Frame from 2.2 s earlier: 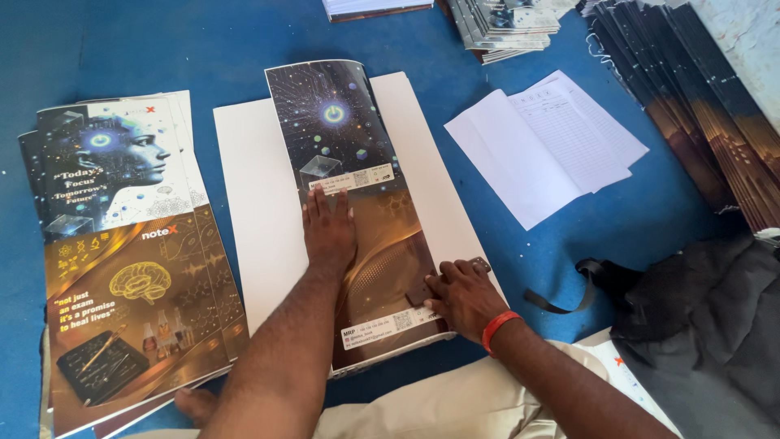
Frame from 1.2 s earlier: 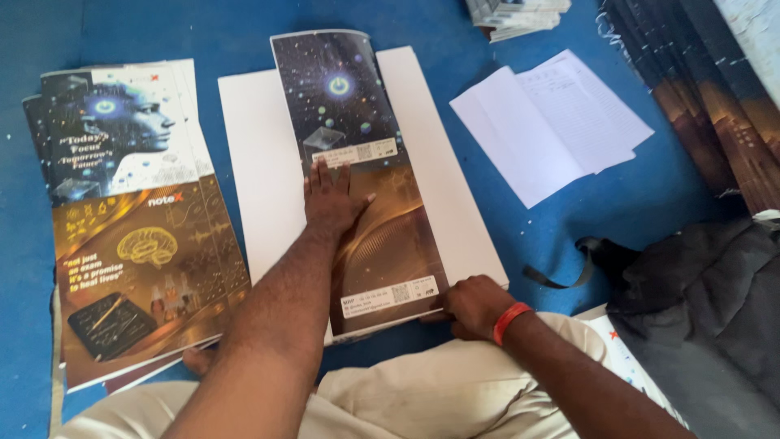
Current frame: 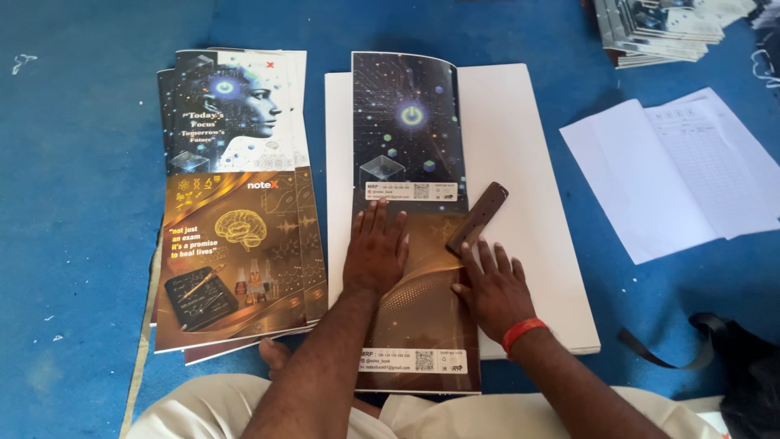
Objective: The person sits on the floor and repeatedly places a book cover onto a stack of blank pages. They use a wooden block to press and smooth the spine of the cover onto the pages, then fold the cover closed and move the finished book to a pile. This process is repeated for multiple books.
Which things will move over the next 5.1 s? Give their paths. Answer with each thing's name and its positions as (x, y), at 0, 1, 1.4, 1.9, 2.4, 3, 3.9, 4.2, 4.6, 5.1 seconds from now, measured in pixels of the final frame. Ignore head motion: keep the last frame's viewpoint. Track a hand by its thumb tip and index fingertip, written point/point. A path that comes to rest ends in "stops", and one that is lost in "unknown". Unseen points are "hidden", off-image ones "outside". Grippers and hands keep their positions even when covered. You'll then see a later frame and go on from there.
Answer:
brown wooden block: (478, 218) (481, 188) (480, 181) (477, 156) (478, 134) (481, 107) (484, 83) (485, 77) (517, 87) (580, 174)
right hand: (457, 283)/(463, 241) (442, 238)/(453, 195) (441, 233)/(456, 191) (439, 205)/(455, 165) (454, 174)/(455, 142) (464, 140)/(457, 113) (471, 118)/(459, 89) (470, 108)/(457, 83) (502, 115)/(495, 91) (572, 201)/(550, 175)

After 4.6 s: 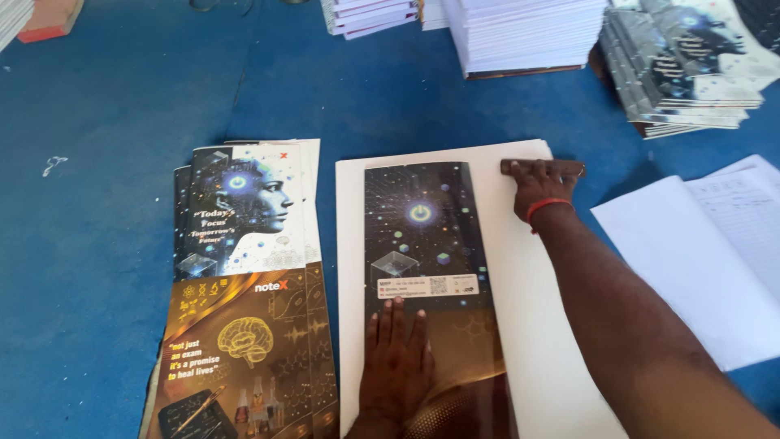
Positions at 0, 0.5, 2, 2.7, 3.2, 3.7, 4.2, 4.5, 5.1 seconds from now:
brown wooden block: (542, 167) (616, 260) outside stops
printed noteX book cover with pages: (430, 310) (422, 304) (470, 362) (412, 326) (438, 328) (491, 307) (484, 313) (479, 316) (473, 307)
left hand: (427, 346)/(417, 312) (421, 341)/(413, 308) outside/(460, 431) (409, 404)/(411, 387) (399, 408)/(408, 393) outside outside outside (400, 425)/outside
right hand: (526, 189)/(516, 162) (618, 289)/(588, 257) outside outside/(495, 436) outside (552, 431)/(550, 414) (544, 437)/(543, 421) outside/(547, 413) (552, 426)/(557, 383)

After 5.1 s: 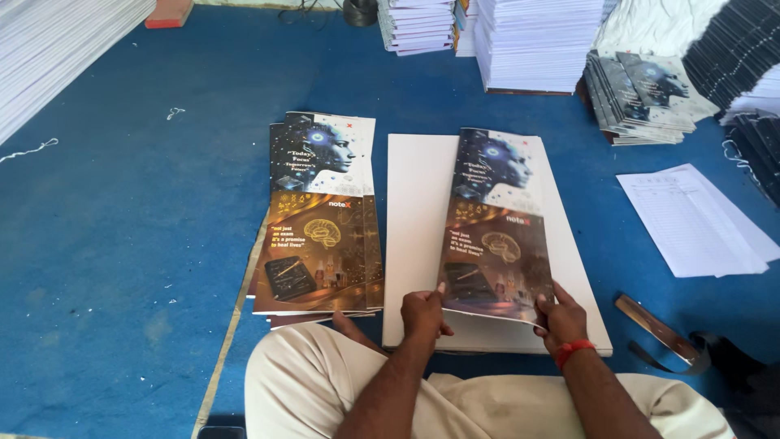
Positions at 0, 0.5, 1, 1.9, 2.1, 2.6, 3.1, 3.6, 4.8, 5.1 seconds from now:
printed noteX book cover with pages: (495, 219) (436, 174) (334, 205) (316, 210) stops
printed noteX book cover with pages: hidden (483, 229) (483, 229) (483, 229) (483, 229) (508, 229) (524, 225) (538, 193) (503, 154) (494, 161)
left hand: (443, 283)/(447, 307) (423, 286)/(440, 299) (432, 291)/(441, 300) (443, 298)/(442, 300) (436, 301)/(432, 289) (449, 312)/(429, 282) (463, 313)/(448, 284) (487, 307)/(479, 278) (477, 198)/(471, 214) (468, 213)/(455, 215)
right hand: (540, 298)/(545, 278) (480, 237)/(487, 210) (365, 268)/(375, 245) (531, 283)/(527, 278) (592, 315)/(594, 309) (590, 316)/(599, 303) (626, 290)/(645, 281) (598, 257)/(598, 239) (497, 194)/(510, 158) (479, 204)/(494, 163)

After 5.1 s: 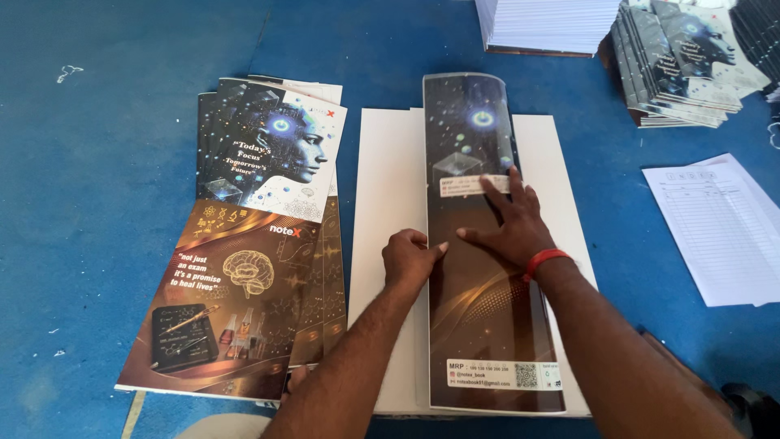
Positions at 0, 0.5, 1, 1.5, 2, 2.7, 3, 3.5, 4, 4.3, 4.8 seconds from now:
brown wooden block: (682, 382) (682, 382) (682, 382) (682, 382) (682, 382) (660, 347) (651, 333) (637, 310) (545, 211) (507, 207) (528, 220)
printed noteX book cover with pages: (485, 238) (478, 242) (477, 243) (474, 243) (473, 245) (468, 243) (468, 243) (468, 244) (466, 244) (465, 243) (467, 236)
left hand: (445, 247)/(428, 246) (421, 241)/(403, 230) (422, 241)/(402, 232) (429, 243)/(402, 231) (458, 244)/(446, 221) (457, 258)/(449, 229) stops
right hand: (460, 238)/(483, 178) (447, 252)/(468, 196) (445, 254)/(465, 200) (441, 254)/(465, 201) (457, 242)/(462, 201) (563, 283)/(567, 245) (624, 354)/(629, 301) (647, 317)/(650, 315) (512, 226)/(504, 215) (489, 234)/(474, 214) (487, 249)/(493, 224)

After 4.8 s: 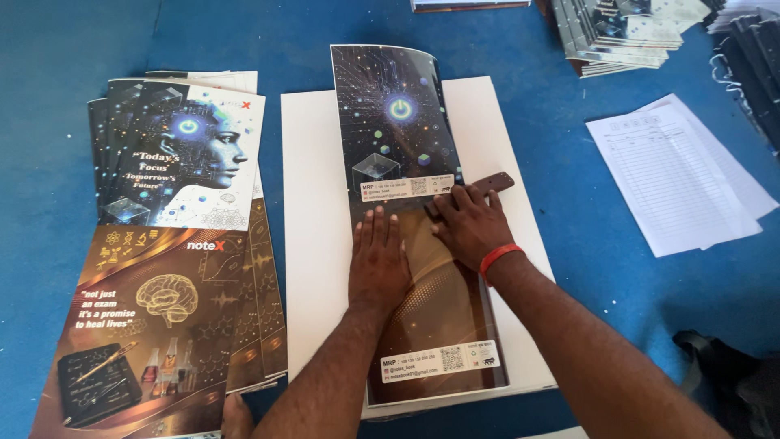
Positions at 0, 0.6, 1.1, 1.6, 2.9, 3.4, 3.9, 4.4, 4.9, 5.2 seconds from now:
brown wooden block: (480, 189) (504, 219) (514, 260) (530, 297) (521, 409) (471, 388) (439, 364) (451, 317) (457, 241) (455, 214)
printed noteX book cover with pages: (414, 217) (417, 218) (417, 219) (418, 218) (413, 226) (398, 245) (382, 261) stops
left hand: (401, 246)/(391, 215) (404, 246)/(394, 216) (403, 246)/(393, 216) (403, 246)/(393, 217) (434, 261)/(387, 217) (412, 286)/(372, 237) (390, 303)/(356, 259) stops
right hand: (435, 228)/(439, 201) (454, 255)/(458, 227) (462, 290)/(468, 266) (470, 321)/(476, 293) (492, 402)/(486, 403) (481, 394)/(467, 364) (460, 374)/(445, 351) (431, 383)/(440, 321) (419, 287)/(442, 240) (423, 253)/(440, 215)

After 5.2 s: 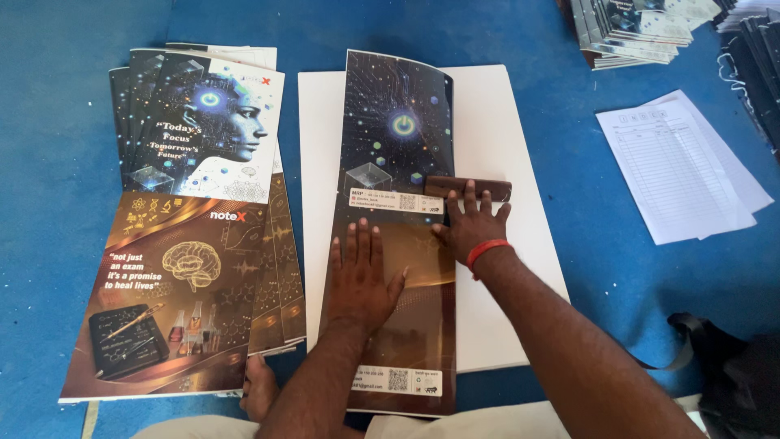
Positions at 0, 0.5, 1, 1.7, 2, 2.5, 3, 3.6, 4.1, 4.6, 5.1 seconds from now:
brown wooden block: (468, 189) (468, 158) (470, 134) (466, 91) (500, 103) (581, 217) (617, 285) stops
printed noteX book cover with pages: (395, 227) (396, 225) (397, 222) (396, 218) (395, 219) (397, 238) (400, 248) (463, 242) (441, 238) (437, 240) (452, 230)
left hand: (404, 269)/(373, 226) (404, 268)/(372, 225) (405, 266)/(374, 223) (404, 263)/(371, 221) (402, 263)/(369, 221) (403, 270)/(371, 226) (414, 340)/(390, 303) (465, 344)/(475, 334) (375, 318)/(370, 313) (381, 328)/(381, 327) (380, 341)/(384, 351)
right hand: (434, 227)/(452, 191) (436, 193)/(454, 161) (438, 164)/(455, 134) (462, 119)/(465, 91) (502, 133)/(500, 103) (564, 249)/(581, 218) (481, 332)/(484, 315) (476, 373)/(466, 338) (497, 344)/(510, 321) (490, 333)/(488, 326) (500, 333)/(501, 313)

